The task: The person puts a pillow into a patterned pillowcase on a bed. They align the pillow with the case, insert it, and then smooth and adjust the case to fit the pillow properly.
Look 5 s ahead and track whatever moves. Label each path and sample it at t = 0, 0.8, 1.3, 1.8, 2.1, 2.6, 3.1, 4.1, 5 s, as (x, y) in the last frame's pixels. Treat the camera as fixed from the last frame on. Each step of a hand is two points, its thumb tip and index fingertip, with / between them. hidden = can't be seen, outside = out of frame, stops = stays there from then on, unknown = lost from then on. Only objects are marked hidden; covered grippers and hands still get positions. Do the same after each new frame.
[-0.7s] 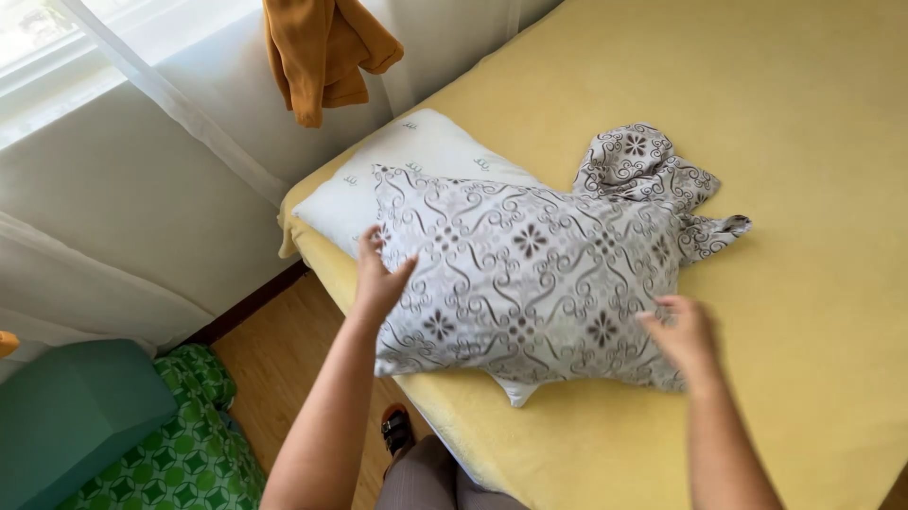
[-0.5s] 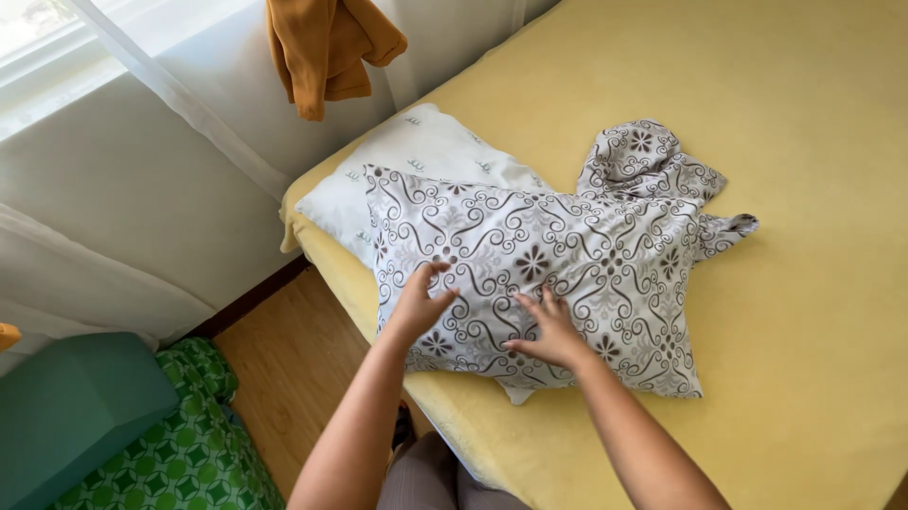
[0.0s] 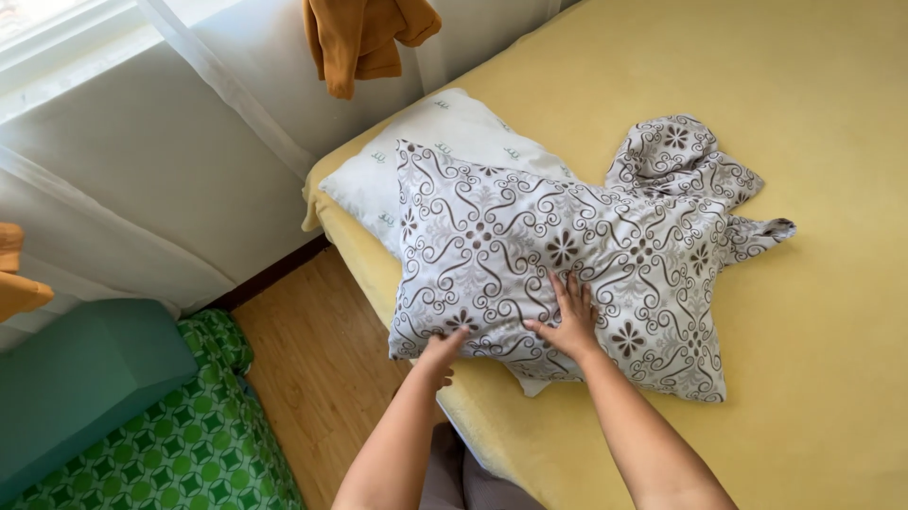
pillow in grey patterned pillowcase: (556, 272) (567, 267) (567, 265) (556, 270) (623, 216) (547, 242) (543, 231) (533, 238) (736, 247)
left hand: (470, 332)/(448, 334) (426, 295)/(427, 299) (409, 305)/(403, 277) (415, 302)/(412, 309) (417, 221)/(414, 206) (392, 282)/(365, 277) (504, 268)/(505, 226) (414, 277)/(358, 261) (538, 212)/(543, 203)
right hand: (527, 329)/(553, 274) (628, 348)/(600, 358) (687, 332)/(655, 315) (674, 288)/(661, 284) (777, 250)/(761, 215) (642, 337)/(647, 348) (509, 281)/(533, 239) (629, 312)/(607, 327) (868, 344)/(858, 296)

